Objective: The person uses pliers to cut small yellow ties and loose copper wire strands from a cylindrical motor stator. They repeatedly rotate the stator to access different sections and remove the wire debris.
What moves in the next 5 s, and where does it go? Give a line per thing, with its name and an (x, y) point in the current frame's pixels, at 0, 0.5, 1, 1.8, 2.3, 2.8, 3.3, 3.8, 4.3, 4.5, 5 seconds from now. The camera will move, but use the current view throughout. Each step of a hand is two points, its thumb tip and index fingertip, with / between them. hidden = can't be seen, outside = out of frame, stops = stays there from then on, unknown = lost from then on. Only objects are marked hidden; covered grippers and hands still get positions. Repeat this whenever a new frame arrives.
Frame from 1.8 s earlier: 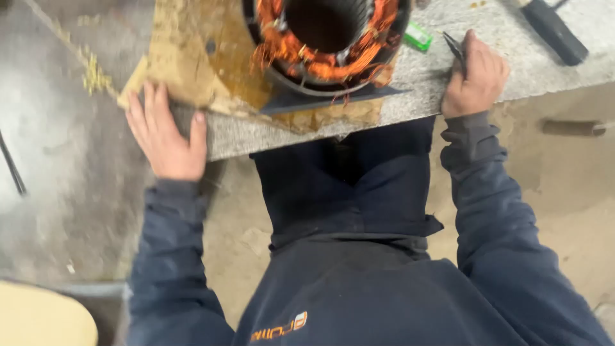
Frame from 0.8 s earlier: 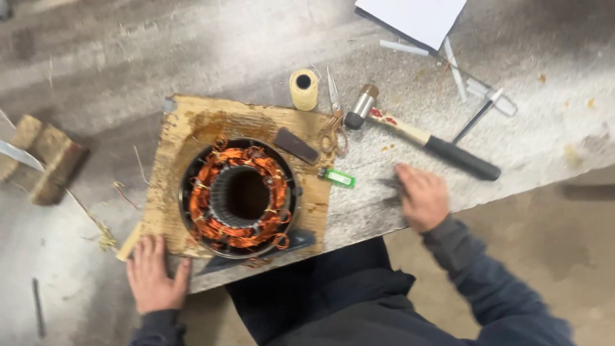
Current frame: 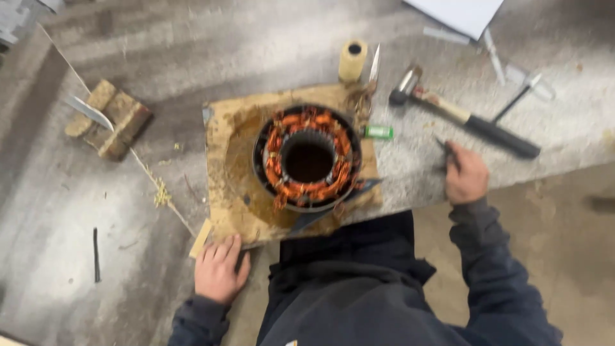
motor stator with copper windings: (307, 159) (307, 159) (307, 159) (287, 159) (289, 158) (291, 158) (291, 159) (290, 157) (285, 160) stops
needle-nose pliers: (445, 147) (414, 206) (454, 191) (374, 194) (330, 175) (329, 179) (332, 186) (395, 231) (396, 238) (374, 238) (342, 188)
left hand: (246, 255)/(238, 235) (406, 246)/(404, 195) (399, 241)/(396, 198) (298, 187)/(299, 175) (308, 184)/(307, 176) (306, 185)/(306, 177) (309, 185)/(305, 178) (308, 187)/(306, 179) (326, 222)/(330, 206) (341, 227)/(341, 213) (258, 270)/(275, 253)
right hand: (451, 160)/(449, 144) (429, 215)/(424, 195) (453, 196)/(454, 178) (383, 191)/(372, 183) (345, 168)/(334, 159) (342, 170)/(337, 165) (347, 177)/(345, 173) (410, 229)/(430, 236) (402, 236)/(401, 226) (381, 236)/(370, 227) (357, 178)/(347, 170)

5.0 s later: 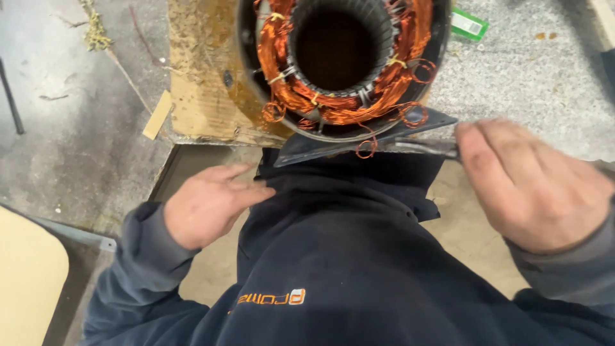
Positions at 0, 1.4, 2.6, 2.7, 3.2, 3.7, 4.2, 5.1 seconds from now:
motor stator with copper windings: (342, 50) (341, 45) (327, 50) (329, 50) (327, 52) (326, 48) (324, 42) (338, 48)
needle-nose pliers: (434, 148) (405, 110) (490, 176) (471, 161) (401, 110) (402, 111) (426, 108) (401, 214)
left hand: (244, 204)/(273, 188) (354, 111)/(357, 95) (349, 106)/(345, 95) (349, 107)/(348, 94) (354, 105)/(345, 97) (355, 107)/(345, 99) (353, 111)/(345, 101) (369, 236)/(380, 217)
right hand: (478, 142)/(467, 120) (447, 92)/(453, 83) (520, 172)/(504, 154) (510, 158)/(502, 140) (446, 96)/(441, 74) (450, 107)/(461, 101) (467, 100)/(459, 86) (439, 212)/(419, 192)

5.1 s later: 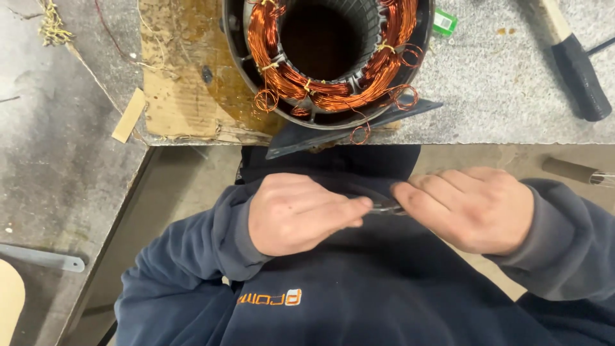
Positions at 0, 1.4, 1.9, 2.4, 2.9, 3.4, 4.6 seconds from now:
motor stator with copper windings: (327, 46) (336, 54) (334, 59) (336, 63) (333, 61) (324, 51) (324, 60)
needle-nose pliers: (386, 206) (392, 100) (392, 104) (391, 113) (403, 114) (458, 174) (388, 117)
left hand: (359, 228)/(370, 208) (341, 83)/(338, 78) (344, 104)/(336, 92) (343, 120)/(335, 103) (338, 117)/(338, 98) (334, 118)/(331, 97) (337, 114)/(331, 94)
right hand: (421, 203)/(403, 184) (438, 94)/(436, 72) (440, 91)/(435, 74) (438, 103)/(439, 87) (448, 93)/(467, 88) (509, 171)/(493, 145) (426, 114)/(447, 114)

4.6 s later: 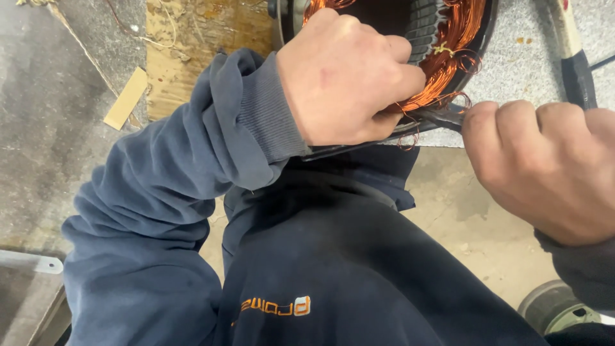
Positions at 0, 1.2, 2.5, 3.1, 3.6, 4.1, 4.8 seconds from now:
motor stator with copper windings: (389, 43) (387, 46) (382, 40) (382, 46) (382, 46) (382, 46) (430, 109)
needle-nose pliers: (444, 117) (449, 117) (530, 223) (414, 213) (447, 187) (531, 184) (521, 149)
small yellow tie piece: hidden hidden (474, 205) hidden hidden (6, 48) (6, 48)
left hand: (394, 109)/(393, 86) (391, 111)/(394, 85) (390, 113)/(392, 94) (391, 228)/(401, 215) (118, 115)/(101, 121) outside (332, 98)/(366, 21)
right hand: (492, 122)/(516, 124) (504, 125)/(509, 109) (566, 249)/(569, 225) (430, 215)/(427, 200) (436, 180)/(436, 174) (507, 171)/(505, 166) (548, 109)/(524, 97)

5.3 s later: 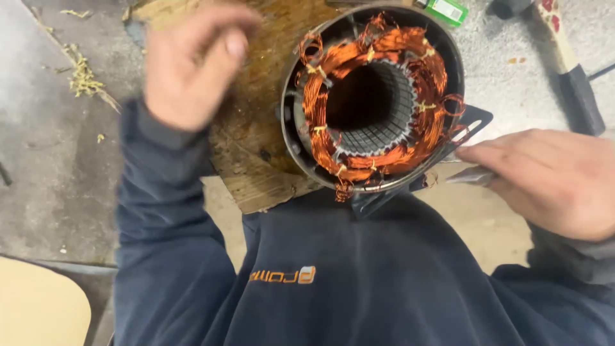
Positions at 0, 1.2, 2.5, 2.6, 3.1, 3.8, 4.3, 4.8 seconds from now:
motor stator with copper windings: (373, 104) (392, 97) (383, 95) (382, 93) (365, 94) (365, 94) (352, 78) (349, 69)
needle-nose pliers: (476, 176) hidden (393, 160) (397, 159) (398, 215) (429, 179) (421, 159) (416, 177)
small yellow tie piece: hidden hidden hidden (357, 156) (353, 221) (265, 128) (182, 40) (182, 40)
left hand: (236, 42)/(247, 27) (385, 182)/(380, 152) (376, 148)/(372, 159) (376, 148)/(371, 158) (373, 215)/(373, 165) (194, 124)/(208, 98) (331, 152)/(334, 126) (330, 131)/(332, 117)
right hand: (497, 164)/(474, 136) (466, 180)/(425, 142) (401, 173)/(407, 157) (399, 174)/(408, 159) (398, 221)/(405, 193) (435, 192)/(431, 173) (439, 169)/(433, 150) (450, 171)/(430, 159)

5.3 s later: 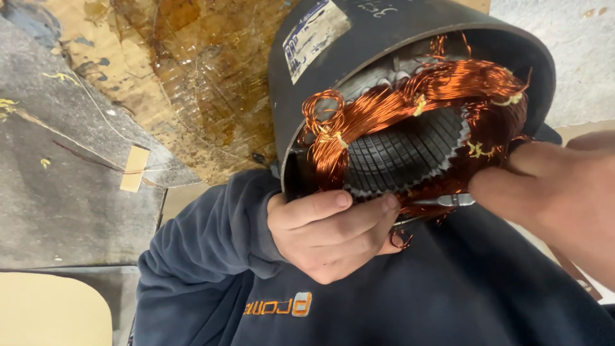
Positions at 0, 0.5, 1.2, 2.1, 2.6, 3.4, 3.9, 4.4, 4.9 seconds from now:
motor stator with copper windings: (408, 117) (407, 114) (406, 121) (406, 124) (413, 117) (406, 112) (410, 109) (406, 106) (405, 103)
needle-nose pliers: (454, 200) (452, 194) (455, 201) (496, 202) (426, 253) (442, 161) (441, 166) (449, 166) (446, 162)
left hand: (388, 222)/(388, 202) (390, 221)/(383, 203) (388, 219)/(382, 203) (392, 228)/(380, 197) (393, 281)/(397, 259) (391, 213)/(382, 173) (379, 189)/(385, 181) stops
right hand: (528, 207)/(481, 180) (521, 193)/(486, 180) (466, 226)/(475, 190) (528, 206)/(528, 188) (453, 265)/(445, 237) (507, 165)/(477, 142) (502, 167)/(466, 151) (500, 170)/(467, 151) (485, 165)/(475, 148)

